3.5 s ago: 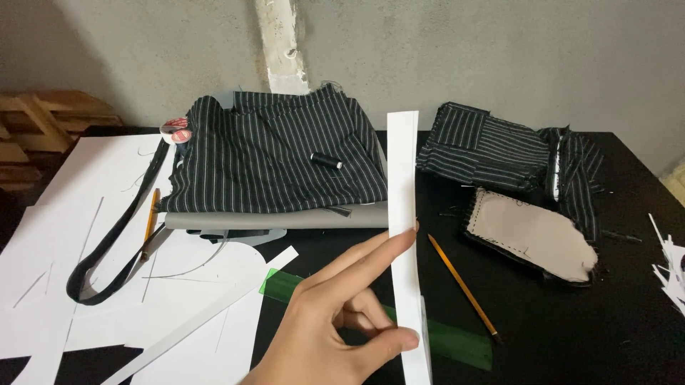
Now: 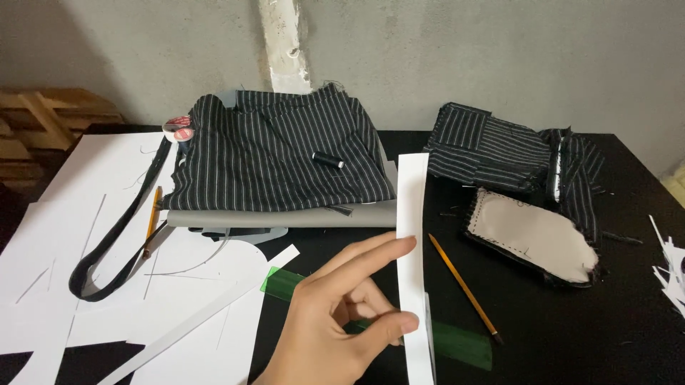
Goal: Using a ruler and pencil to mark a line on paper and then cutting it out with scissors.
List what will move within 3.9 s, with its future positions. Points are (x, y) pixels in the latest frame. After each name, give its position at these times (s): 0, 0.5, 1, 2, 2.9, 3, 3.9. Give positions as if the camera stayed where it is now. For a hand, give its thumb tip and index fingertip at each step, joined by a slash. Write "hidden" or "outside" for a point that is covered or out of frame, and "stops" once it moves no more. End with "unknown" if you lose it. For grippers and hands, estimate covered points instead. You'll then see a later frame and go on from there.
trimmed white paper strip: (415, 315) (416, 320) (398, 293) (369, 275) (372, 278) (372, 279) (385, 290)
left hand: (416, 319)/(414, 241) (415, 326)/(416, 246) (397, 293)/(391, 219) (365, 256)/(359, 200) (367, 263)/(363, 207) (368, 263)/(364, 207) (388, 303)/(389, 216)

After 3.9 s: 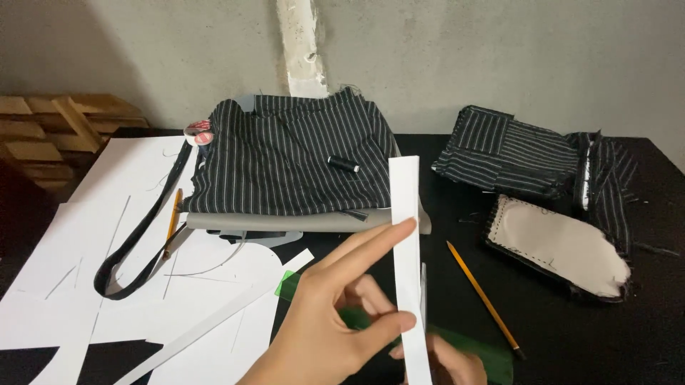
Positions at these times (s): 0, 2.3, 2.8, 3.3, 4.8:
trimmed white paper strip: (410, 305) (401, 312) (400, 313) (394, 320) (400, 324)
orange-handled scissors: (426, 337) hidden hidden (407, 322) hidden
left hand: (411, 318)/(414, 227) (403, 319)/(400, 222) (403, 314)/(389, 217) (389, 296)/(388, 226) (393, 307)/(395, 230)

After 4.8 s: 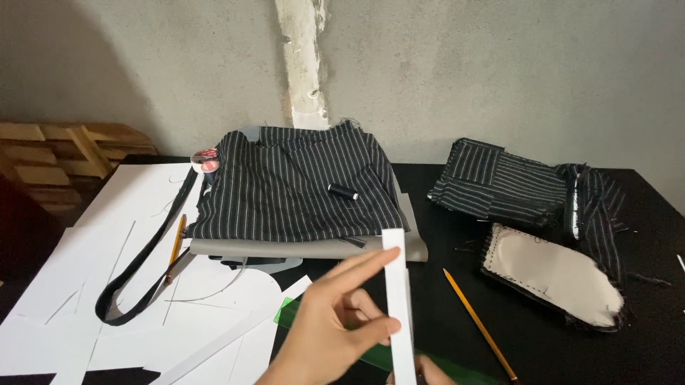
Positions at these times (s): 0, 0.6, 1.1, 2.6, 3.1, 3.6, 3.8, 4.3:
trimmed white paper strip: (402, 342) (401, 350) (401, 350) (414, 357) (417, 361) (419, 361) (418, 362) (412, 360)
orange-handled scissors: hidden (414, 354) (414, 355) (426, 360) (429, 359) (430, 359) (430, 360) (425, 356)
left hand: (396, 325)/(396, 252) (398, 336)/(394, 243) (399, 339)/(398, 247) (409, 348)/(416, 260) (412, 355)/(418, 264) (416, 355)/(419, 263) (416, 357)/(418, 262) (413, 350)/(411, 266)

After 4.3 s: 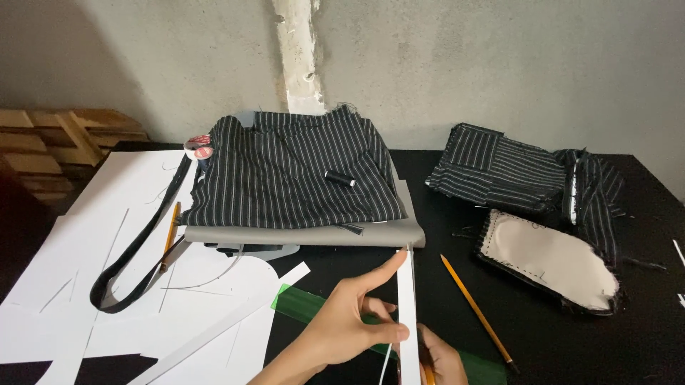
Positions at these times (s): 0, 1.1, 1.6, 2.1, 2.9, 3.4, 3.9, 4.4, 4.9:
trimmed white paper strip: (409, 348) (392, 318) (379, 305) (369, 289) (389, 279) (386, 324) (403, 316) (425, 271) (445, 277)
white paper strip: (212, 333) (212, 333) (212, 333) (212, 333) (212, 333) (212, 333) (209, 321) (239, 297) (345, 292)
orange-handled scissors: (422, 342) (412, 327) (546, 276) (481, 275) (499, 285) (505, 298) stops
green transparent ruler: (381, 342) (381, 342) (381, 342) (381, 342) (381, 342) (381, 342) (388, 318) (395, 298) (395, 298)
thin white paper sliver: (385, 363) (357, 343) (460, 340) (590, 335) stops
left hand: (410, 337)/(408, 253) (386, 300)/(380, 223) (376, 285)/(364, 211) (344, 247)/(331, 217) (349, 246)/(345, 250) (264, 306)/(261, 278) (220, 323)/(228, 290) (239, 282)/(239, 261) (338, 276)/(341, 277)
right hand: (398, 347)/(398, 319) (378, 367)/(378, 339) (525, 295)/(557, 280) (479, 307)/(486, 274) (476, 302)/(490, 272) (415, 346)/(410, 325) (406, 334)/(413, 304) (448, 287)/(439, 278) (441, 312)/(451, 273)

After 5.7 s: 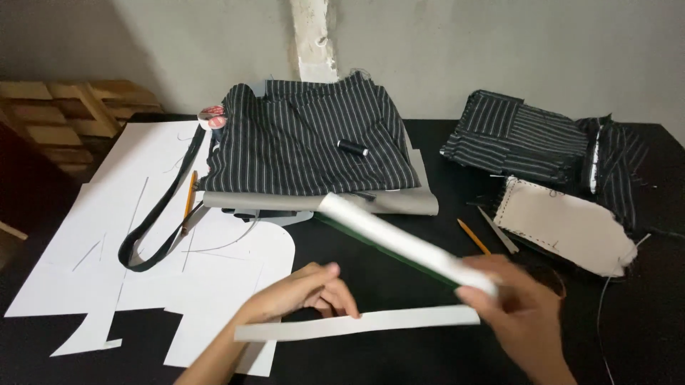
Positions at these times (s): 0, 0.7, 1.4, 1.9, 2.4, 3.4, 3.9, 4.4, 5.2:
trimmed white paper strip: (423, 252) (387, 328) (384, 333) (399, 349) (382, 321) (379, 324) (378, 320) (374, 323) (395, 323)
white paper strip: (359, 323) (366, 318) (372, 311) (374, 318) (377, 316) (378, 323) (377, 317) (373, 322) (395, 319)
left hand: (336, 264)/(356, 310) (362, 321)/(372, 313) (360, 307)/(368, 304) (365, 338)/(374, 322) (370, 350)/(374, 322) (334, 331)/(340, 326) (283, 333)/(285, 323) (260, 334)/(261, 319) (272, 324)/(280, 314)
right hand: (465, 293)/(466, 267) (408, 321)/(400, 304) (409, 337)/(411, 321) (415, 349)/(412, 339) (393, 317)/(390, 301) (418, 322)/(415, 319) (477, 326)/(468, 316) (485, 329)/(481, 319) (525, 326)/(519, 307)

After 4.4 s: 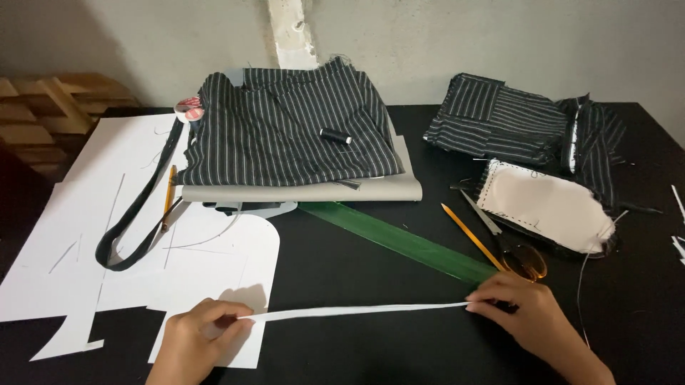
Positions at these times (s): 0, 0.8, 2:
trimmed white paper strip: (362, 310) (383, 308) (390, 317)
white paper strip: (360, 309) (380, 305) (388, 315)
left hand: (248, 326)/(249, 311) (260, 316)/(267, 306) (282, 320)/(287, 311)
right hand: (470, 309)/(466, 301) (508, 305)/(502, 287) (501, 323)/(492, 312)

